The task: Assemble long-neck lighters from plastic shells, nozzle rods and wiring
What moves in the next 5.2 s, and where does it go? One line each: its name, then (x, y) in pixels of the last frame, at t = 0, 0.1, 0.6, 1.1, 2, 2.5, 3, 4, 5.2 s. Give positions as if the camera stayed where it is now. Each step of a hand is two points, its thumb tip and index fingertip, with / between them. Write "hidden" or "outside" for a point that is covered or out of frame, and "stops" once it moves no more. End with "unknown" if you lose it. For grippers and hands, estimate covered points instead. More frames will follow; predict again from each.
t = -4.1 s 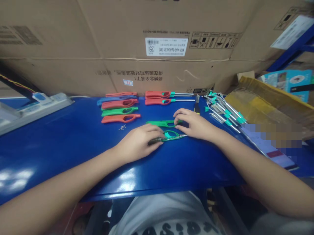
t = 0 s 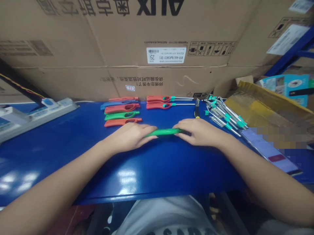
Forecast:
green lighter shell half: (164, 132) (164, 131) (162, 136) (152, 125) (158, 132) (157, 134) (158, 137) (170, 138) (172, 142)
green lighter body with nozzle rod: (167, 133) (167, 132) (165, 137) (158, 125) (163, 133) (163, 135) (163, 137) (175, 138) (177, 143)
black and yellow screwdriver: (197, 112) (197, 112) (197, 112) (197, 112) (197, 112) (197, 112) (197, 112) (197, 112) (137, 113)
left hand: (156, 139)/(157, 133) (155, 138)/(156, 132) (156, 139)/(155, 136) (149, 130)/(147, 129) (159, 139)/(154, 141) (163, 142)/(158, 145) (161, 143)/(150, 148) (158, 145)/(162, 136) (163, 146)/(168, 137)
right hand: (176, 136)/(173, 134) (178, 133)/(177, 134) (171, 137)/(170, 136) (192, 122)/(190, 120) (175, 132)/(171, 131) (177, 133)/(170, 133) (174, 135)/(170, 137) (193, 115)/(192, 113) (142, 108)/(147, 109)

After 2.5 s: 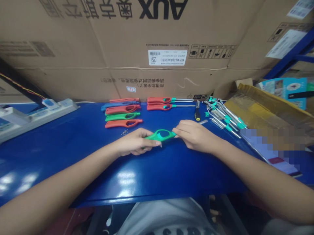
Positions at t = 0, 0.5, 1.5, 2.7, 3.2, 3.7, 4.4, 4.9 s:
green lighter shell half: (158, 136) (159, 139) (171, 140) (173, 143) (173, 141) (175, 139) (177, 140) (174, 141)
green lighter body with nozzle rod: (164, 136) (164, 139) (176, 139) (178, 145) (180, 140) (182, 139) (183, 140) (180, 141)
black and yellow screwdriver: (197, 114) (197, 114) (198, 114) (145, 115) (184, 113) (186, 116) (186, 119) (189, 124)
small metal screw: hidden hidden hidden (122, 126) (160, 128) (163, 135) (164, 141) (165, 144)
left hand: (164, 144)/(159, 147) (162, 145)/(151, 149) (159, 147)/(163, 138) (164, 148)/(169, 138) (169, 151)/(173, 137) (166, 138)/(166, 138) (167, 144)/(168, 145) (168, 147)/(168, 148)
right hand: (178, 135)/(171, 135) (175, 137)/(171, 138) (194, 117)/(193, 115) (144, 110)/(148, 111) (189, 98)/(188, 107) (192, 99)/(191, 108) (190, 102)/(192, 110) (180, 123)/(186, 110)

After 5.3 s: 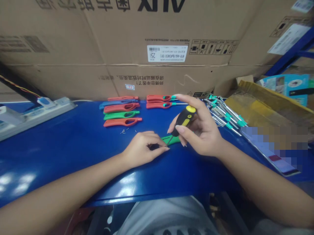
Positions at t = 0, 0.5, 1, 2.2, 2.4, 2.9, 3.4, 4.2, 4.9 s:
green lighter body with nozzle rod: (174, 140) (177, 140) (175, 141) (179, 142) (182, 142) (181, 141) (182, 141) (181, 142) (179, 142)
black and yellow screwdriver: (182, 121) (183, 118) (179, 122) (170, 122) (171, 122) (172, 123) (170, 125) (174, 126) (172, 128)
left hand: (169, 149)/(168, 149) (169, 152)/(166, 138) (165, 149)/(168, 139) (170, 151)/(175, 141) (170, 153)/(176, 140) (170, 155)/(178, 140) (170, 153)/(177, 141) (169, 153)/(177, 140) (170, 153)/(176, 142)
right hand: (176, 130)/(175, 99) (175, 125)/(182, 100) (171, 131)/(175, 107) (174, 119)/(162, 103) (162, 125)/(159, 111) (177, 118)/(164, 107) (175, 118)/(160, 112) (172, 123)/(166, 112) (173, 126)/(161, 113)

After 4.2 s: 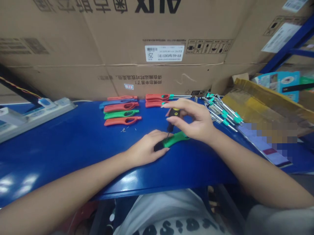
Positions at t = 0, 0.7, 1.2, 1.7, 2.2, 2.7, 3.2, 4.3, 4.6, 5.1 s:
green lighter shell half: (175, 138) (174, 139) (175, 139) (175, 139) (174, 139) (174, 139) (175, 139) (167, 137) (166, 129) (159, 103)
green lighter body with nozzle rod: (180, 138) (178, 139) (179, 139) (179, 139) (178, 139) (178, 139) (178, 140) (174, 138) (173, 129) (165, 103)
left hand: (169, 150)/(175, 137) (169, 149)/(175, 139) (169, 149)/(176, 137) (169, 149)/(176, 138) (169, 149)/(175, 139) (170, 149)/(175, 138) (169, 149)/(174, 138) (157, 144)/(165, 134) (157, 132)/(159, 130) (153, 105)/(153, 105)
right hand: (170, 119)/(164, 109) (171, 122)/(159, 110) (171, 119)/(164, 109) (173, 116)/(158, 104) (167, 129)/(162, 115) (178, 119)/(161, 107) (170, 123)/(163, 116) (183, 105)/(187, 99) (200, 95)/(204, 90) (202, 97)/(203, 96)

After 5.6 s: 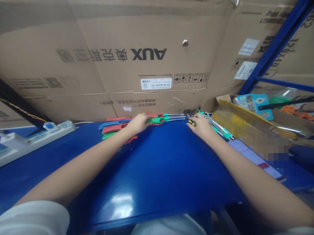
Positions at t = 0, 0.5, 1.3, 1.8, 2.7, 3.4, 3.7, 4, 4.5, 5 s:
red lighter shell half: (112, 129) (112, 129) (112, 129) (119, 127) (117, 122) (161, 148) (162, 143) (161, 149) (164, 146) (159, 146)
red lighter shell half: hidden hidden hidden (119, 129) (117, 125) (162, 152) (161, 150) (166, 160) (169, 160) (166, 158)
left hand: (150, 122)/(152, 120) (151, 123)/(151, 121) (144, 126)/(142, 123) (111, 133)/(114, 126) (112, 127)/(113, 124) (156, 158)/(160, 145) (155, 155)/(157, 145) (154, 154)/(157, 142) (157, 163)/(163, 150) (151, 156)/(157, 156)
right hand: (188, 123)/(187, 120) (189, 129)/(189, 127) (183, 133)/(176, 131) (178, 136)/(172, 135) (178, 136)/(172, 135) (173, 154)/(176, 151) (171, 142)/(176, 143) (171, 152)/(175, 153) (188, 127)/(186, 126) (210, 132)/(209, 131)

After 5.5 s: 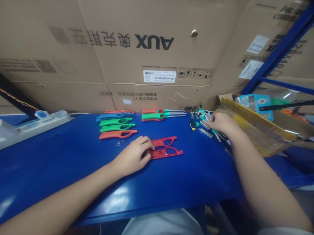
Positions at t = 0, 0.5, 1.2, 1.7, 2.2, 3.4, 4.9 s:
metal nozzle rod with white wire: (208, 121) (186, 119) (174, 134) (171, 137) (172, 138) (173, 144) (177, 155)
left hand: (148, 152)/(154, 152) (144, 147)/(147, 149) (159, 155)/(160, 143) (159, 149)/(158, 144) (155, 147)/(155, 146) (152, 147)/(155, 143) (154, 153)/(158, 153)
right hand: (206, 124)/(210, 124) (185, 123)/(185, 123) (175, 137)/(176, 137) (172, 140)/(173, 140) (174, 141)/(175, 142) (177, 145)/(176, 147) (187, 155)/(187, 161)

